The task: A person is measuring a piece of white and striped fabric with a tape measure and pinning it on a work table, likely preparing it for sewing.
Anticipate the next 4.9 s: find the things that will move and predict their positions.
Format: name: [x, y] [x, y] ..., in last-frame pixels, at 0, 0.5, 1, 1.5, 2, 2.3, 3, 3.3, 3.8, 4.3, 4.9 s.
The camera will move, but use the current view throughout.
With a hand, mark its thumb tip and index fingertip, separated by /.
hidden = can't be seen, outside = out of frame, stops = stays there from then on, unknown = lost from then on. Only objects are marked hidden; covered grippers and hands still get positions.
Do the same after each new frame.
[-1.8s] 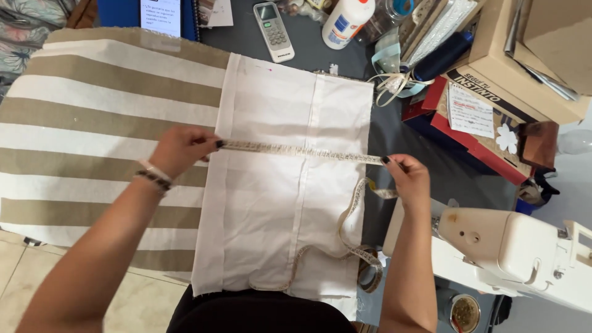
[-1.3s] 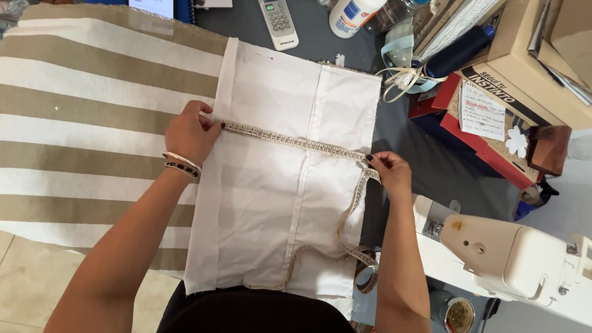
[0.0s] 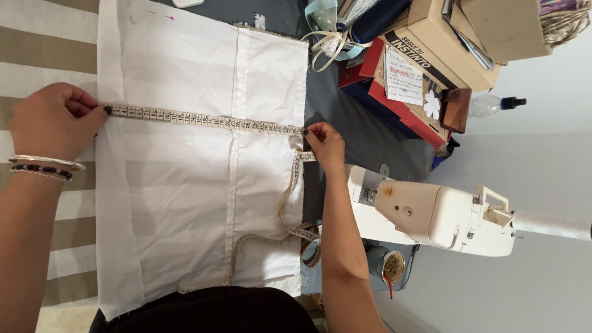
tape measure: [245, 125] [248, 125] [250, 126] [255, 62] [251, 60] [251, 60] [250, 59] [250, 60] [253, 60] [257, 103] [255, 116]
left hand: [101, 111]/[95, 111] [104, 111]/[97, 107] [96, 102]/[89, 102] [106, 18]/[101, 19] [94, 14]/[98, 20] [93, 12]/[95, 16] [98, 20]/[97, 16] [100, 22]/[97, 21] [92, 21]/[91, 22] [86, 88]/[84, 86] [139, 51]/[128, 11]
right hand: [310, 133]/[309, 131] [308, 134]/[309, 129] [312, 129]/[314, 125] [316, 76]/[319, 74] [312, 74]/[312, 69] [311, 73]/[311, 69] [310, 73]/[314, 70] [309, 76]/[312, 72] [313, 76]/[316, 73] [322, 115]/[326, 112] [304, 131]/[309, 129]

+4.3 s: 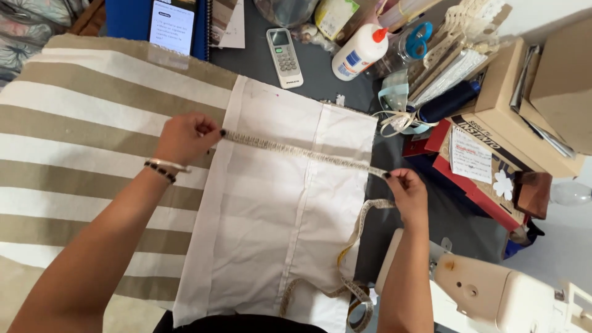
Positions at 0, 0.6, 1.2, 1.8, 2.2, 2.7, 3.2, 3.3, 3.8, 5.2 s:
tape measure: [328, 159] [322, 170] [297, 171] stops
white fabric piece: [280, 205] [280, 205] [280, 205] [274, 196] [274, 197] [273, 196] [270, 195] [270, 195] [278, 195] [275, 195]
left hand: [219, 135]/[217, 134] [253, 113]/[253, 87] [250, 128]/[243, 98] [252, 135]/[237, 99] [251, 136]/[236, 99] [251, 136]/[234, 96] [252, 136]/[234, 96] [251, 135]/[234, 97] [228, 85]/[231, 89] [231, 68]/[232, 74]
right hand: [388, 176]/[392, 175] [367, 189]/[372, 188] [310, 135]/[305, 127] [242, 80]/[243, 78] [239, 81]/[240, 78] [238, 79]/[240, 78] [234, 77]/[243, 73] [233, 75]/[242, 72] [270, 72]/[268, 68] [240, 101]/[242, 99]

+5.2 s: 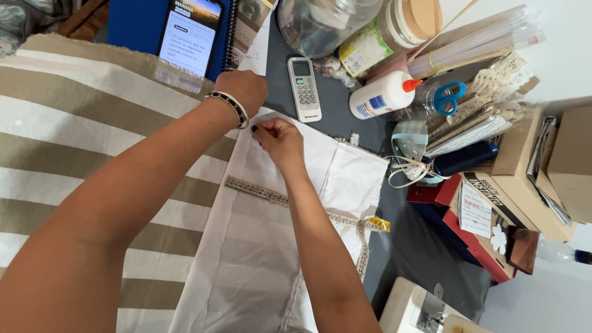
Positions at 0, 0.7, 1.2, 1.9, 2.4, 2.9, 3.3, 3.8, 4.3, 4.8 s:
tape measure: [333, 218] [333, 218] [333, 218] [307, 214] [301, 212] [295, 225] [288, 226] [287, 227] [323, 232] [327, 235]
left hand: [251, 93]/[249, 98] [250, 98]/[254, 101] [244, 98]/[254, 98] [226, 217]/[239, 195] [239, 232]/[243, 205] [261, 253]/[249, 211] [259, 254]/[238, 209] [253, 250]/[238, 210] stops
right hand: [256, 129]/[257, 127] [256, 124]/[256, 121] [257, 123]/[257, 120] [307, 216]/[306, 204] [294, 211]/[298, 205] [299, 220]/[293, 216] [292, 223]/[287, 218] [290, 222]/[286, 218] [367, 241]/[367, 243] [377, 246]/[375, 241]

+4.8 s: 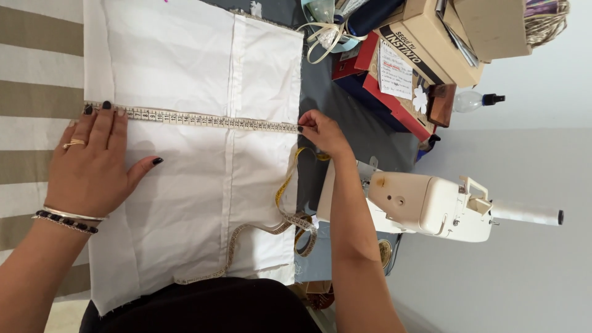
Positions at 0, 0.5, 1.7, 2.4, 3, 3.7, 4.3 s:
tape measure: [240, 124] [239, 123] [245, 70] [251, 58] [246, 58] [246, 58] [252, 85]
left hand: [153, 158]/[119, 111] [153, 159]/[121, 111] [173, 98]/[122, 47] [167, 88]/[119, 38] [164, 85]/[112, 24] [162, 82]/[111, 25] [85, 45]/[104, 44]
right hand: [303, 130]/[301, 126] [303, 130]/[302, 126] [312, 75]/[311, 68] [321, 67]/[317, 60] [310, 76]/[310, 69] [307, 76]/[308, 66] [323, 105]/[315, 100]

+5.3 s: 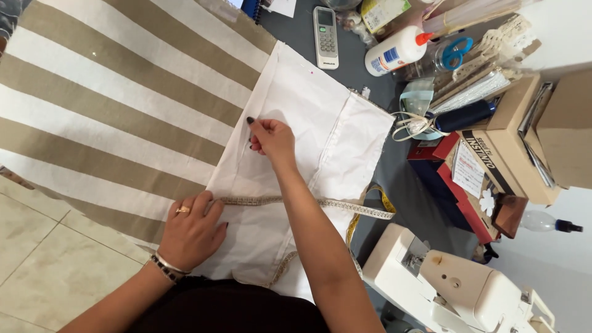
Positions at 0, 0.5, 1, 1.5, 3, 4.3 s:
tape measure: [324, 202] [324, 202] [324, 202] [324, 202] [310, 200] [325, 197]
left hand: [222, 225]/[219, 206] [211, 220]/[208, 226] [216, 222]/[212, 227] [258, 106]/[268, 91] [253, 132]/[268, 106] [261, 200]/[252, 163]
right hand: [251, 122]/[254, 127] [248, 126]/[250, 130] [250, 126]/[253, 131] [251, 126]/[261, 127] [247, 202]/[235, 194] [273, 168]/[272, 163]

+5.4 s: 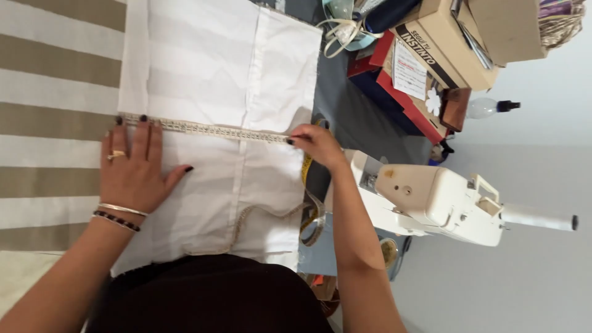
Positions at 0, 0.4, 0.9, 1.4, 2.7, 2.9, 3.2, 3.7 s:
tape measure: [245, 134] [249, 135] [252, 136] [249, 131] [262, 66] [264, 68] [260, 66] [259, 65]
left hand: [188, 166]/[153, 123] [186, 164]/[151, 121] [186, 164]/[153, 123] [186, 162]/[152, 117] [191, 90]/[160, 40] [189, 83]/[162, 33] stops
right hand: [290, 139]/[288, 137] [317, 143]/[313, 141] [317, 143]/[314, 141] [318, 136]/[318, 134] [326, 78]/[326, 75] stops

